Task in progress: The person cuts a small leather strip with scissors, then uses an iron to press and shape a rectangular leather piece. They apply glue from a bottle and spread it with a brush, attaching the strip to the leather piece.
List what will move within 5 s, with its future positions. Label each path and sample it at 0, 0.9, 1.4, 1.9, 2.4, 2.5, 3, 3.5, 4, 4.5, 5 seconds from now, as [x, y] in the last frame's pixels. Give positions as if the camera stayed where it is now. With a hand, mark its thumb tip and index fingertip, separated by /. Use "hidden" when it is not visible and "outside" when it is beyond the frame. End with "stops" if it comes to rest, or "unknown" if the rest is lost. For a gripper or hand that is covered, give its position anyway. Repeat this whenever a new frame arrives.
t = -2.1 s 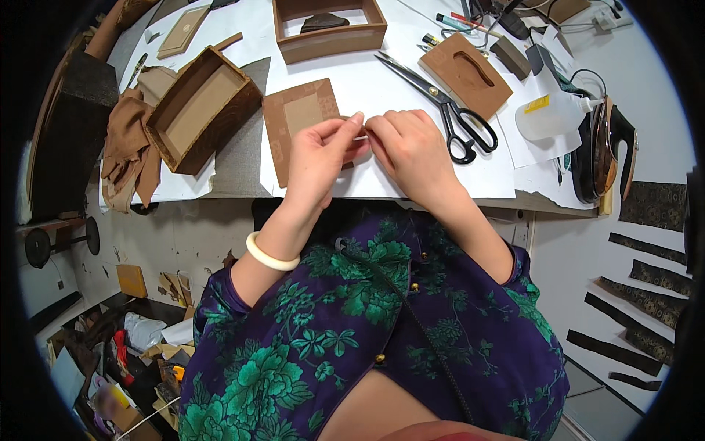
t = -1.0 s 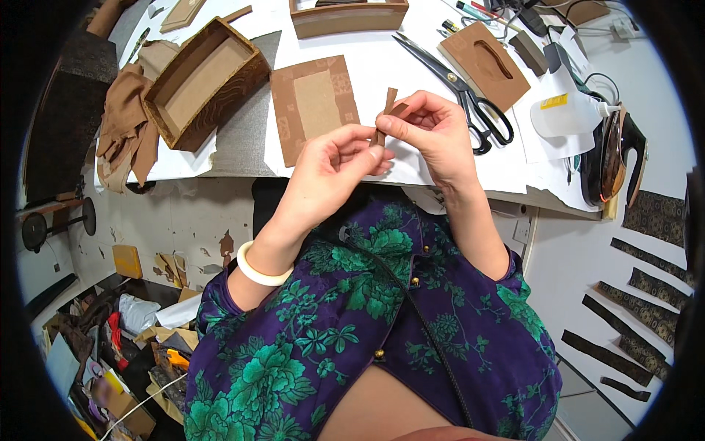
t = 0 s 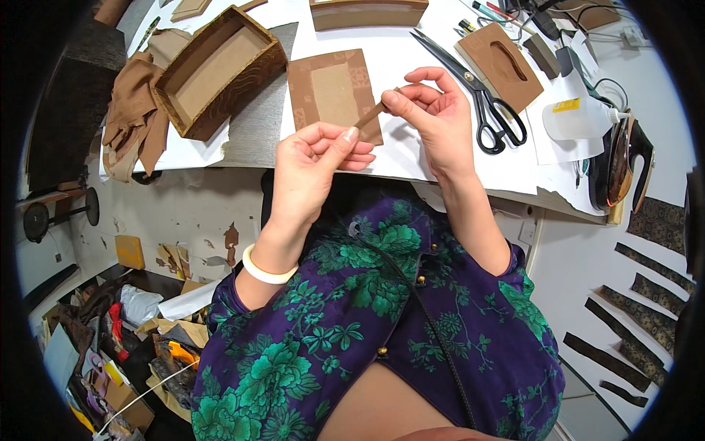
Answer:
thin brown leather strip: [373, 112] [334, 104] [338, 99] [333, 98] [334, 99] [332, 109] stops
plastic glue bottle with yellow label: [578, 119] [578, 119] [578, 119] [578, 119] [582, 105] [570, 91] [434, 148] [262, 241] [228, 245] [235, 248] [238, 245]
left hand: [353, 131]/[358, 137] [328, 118]/[326, 107] [331, 113]/[328, 108] [326, 110]/[319, 104] [323, 109]/[316, 97] [325, 102]/[318, 82] [265, 105]/[299, 40] [158, 229]/[161, 186] [148, 246]/[138, 210] [154, 239]/[147, 203] [156, 238]/[141, 214]
right hand: [382, 97]/[401, 80] [340, 90]/[348, 81] [367, 75]/[374, 71] [593, 147]/[580, 95] [597, 132]/[570, 83] [594, 132]/[554, 74] [466, 206]/[393, 120] [317, 262]/[281, 203] [279, 270]/[245, 198] [280, 272]/[241, 203] [284, 268]/[249, 197]

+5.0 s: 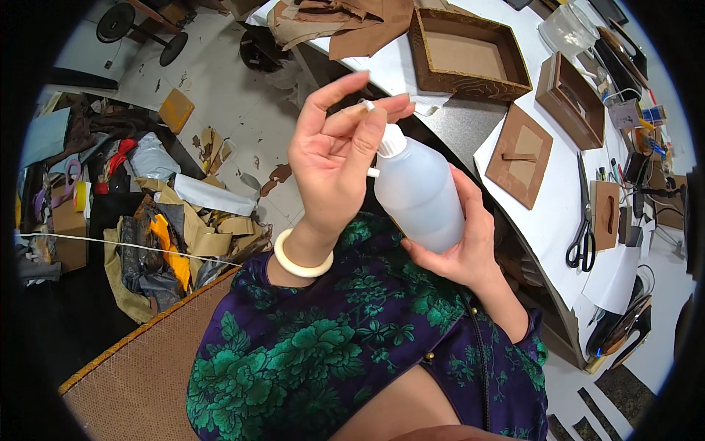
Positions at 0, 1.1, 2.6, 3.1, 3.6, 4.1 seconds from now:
plastic glue bottle with yellow label: [418, 192] [424, 199] [508, 190] [584, 222] [602, 235] [593, 232]
left hand: [373, 112]/[370, 78] [341, 133]/[355, 121] [331, 92]/[339, 91] [355, 86]/[351, 85] [345, 86]/[341, 84] [338, 88]/[334, 85]
right hand: [409, 241]/[446, 164] [413, 237]/[453, 171] [464, 235]/[536, 173] [539, 242]/[609, 224] [575, 238]/[614, 242] [566, 230]/[606, 238]

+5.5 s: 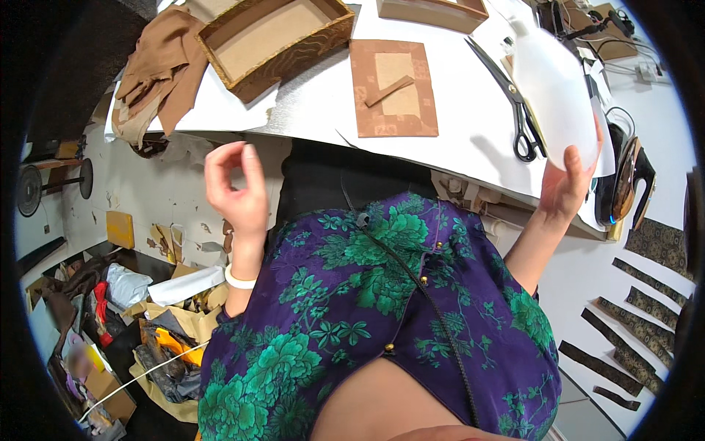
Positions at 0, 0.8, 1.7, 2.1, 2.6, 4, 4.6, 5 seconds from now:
thin brown leather strip: [389, 92] [380, 95] [367, 101] [371, 100] [375, 93] [372, 97] [367, 98] [364, 99]
plastic glue bottle with yellow label: [553, 94] [532, 84] [490, 95] [475, 67] [473, 70] [471, 77] [490, 75] [471, 74]
left hand: [251, 149]/[243, 145] [366, 112]/[364, 99] [365, 117]/[363, 106] [367, 114]/[365, 102] [374, 112]/[368, 100] [370, 113]/[367, 101] [365, 112]/[361, 102] [355, 114]/[353, 106]
right hand: [567, 143]/[589, 111] [583, 103]/[533, 47] [475, 114]/[508, 63] [464, 91]/[490, 24] [454, 76]/[497, 25] [459, 83]/[495, 30] [487, 78]/[517, 36] [463, 82]/[496, 30]

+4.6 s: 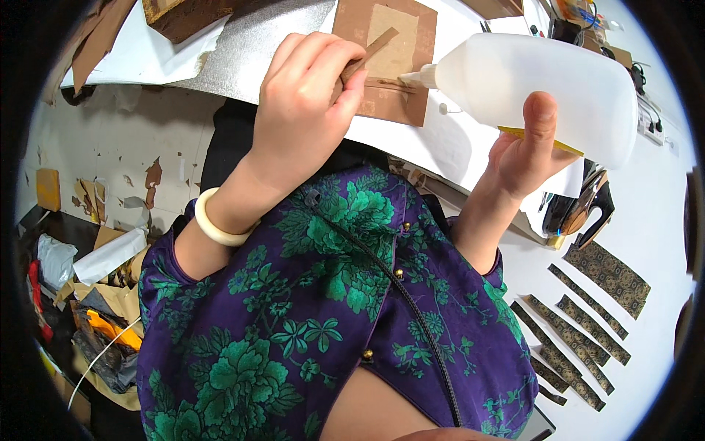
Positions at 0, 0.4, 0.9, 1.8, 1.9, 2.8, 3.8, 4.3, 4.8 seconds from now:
thin brown leather strip: [365, 55] [361, 56] [361, 56] [336, 58] [339, 58] [332, 63] [357, 45] [361, 65] [361, 69]
plastic glue bottle with yellow label: [534, 93] [525, 86] [536, 97] [491, 15] [498, 8] [514, 21] stops
blue-handled brush: hidden hidden hidden hidden outside outside [608, 44] [471, 218] [476, 91]
left hand: [356, 71]/[358, 58] [342, 70]/[347, 60] [345, 68]/[346, 58] [329, 68]/[329, 58] [330, 68]/[328, 60] [320, 77]/[319, 69] [361, 48]/[355, 8] [397, 219]/[373, 225] [333, 67]/[321, 65]
right hand: [538, 99]/[573, 69] [522, 96]/[563, 55] [509, 100]/[556, 74] [500, 32]/outside [502, 27]/outside outside [614, 96]/[614, 95] [476, 212]/[469, 195] [464, 83]/[457, 84]

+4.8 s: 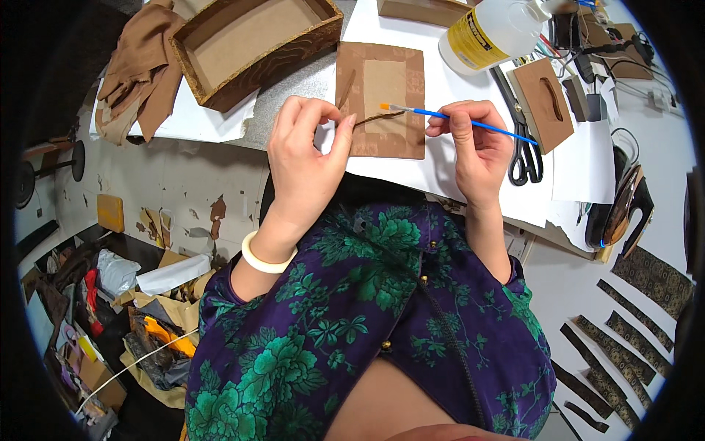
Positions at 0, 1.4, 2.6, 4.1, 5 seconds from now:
thin brown leather strip: [358, 121] [368, 126] [378, 123] stops
blue-handled brush: [454, 119] [441, 113] [452, 117] [450, 115] [485, 119]
left hand: [345, 120]/[334, 120] [354, 131]/[348, 129] stops
right hand: [451, 113]/[448, 114] [438, 110]/[432, 109] [449, 110]/[446, 111] [436, 111]/[432, 111] [477, 109]/[473, 113]

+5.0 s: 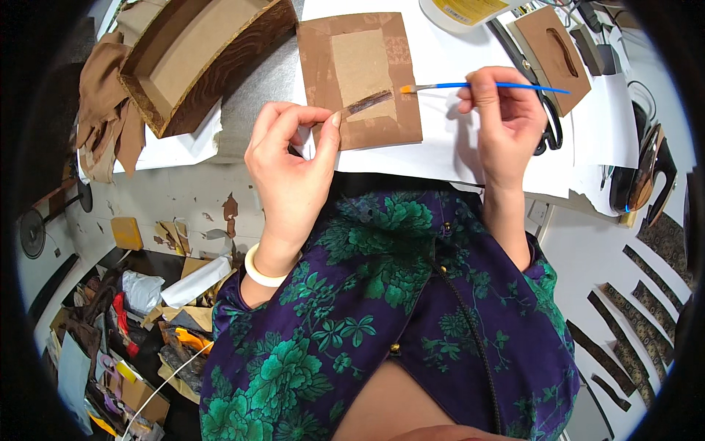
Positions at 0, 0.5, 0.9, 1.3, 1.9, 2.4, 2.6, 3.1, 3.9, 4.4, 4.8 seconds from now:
thin brown leather strip: [355, 108] [355, 108] [346, 110] [334, 95] [363, 107] [364, 110] [363, 110] [366, 110] [362, 110] [365, 111] [354, 125]
blue-handled brush: [483, 85] [503, 74] [354, 30] [357, 27] [436, 72] [436, 77] [435, 77] [458, 72] [430, 79] [424, 74] [421, 84]
left hand: [334, 120]/[325, 118] [334, 120]/[323, 112] [339, 119]/[314, 105] [341, 119]/[319, 107] [344, 123]/[336, 107] [347, 129]/[338, 115] [342, 126]/[336, 114] [341, 126]/[338, 116] [345, 129]/[335, 112] [345, 128]/[339, 118] [358, 133]/[354, 112]
right hand: [473, 72]/[469, 76] [492, 63]/[474, 59] [336, 52]/[347, 34] [338, 58]/[351, 40] [402, 94]/[412, 90] [399, 99]/[419, 101] [399, 99]/[413, 97] [418, 97]/[430, 93] [395, 110]/[415, 97] [394, 114]/[406, 96] [385, 120]/[411, 108]

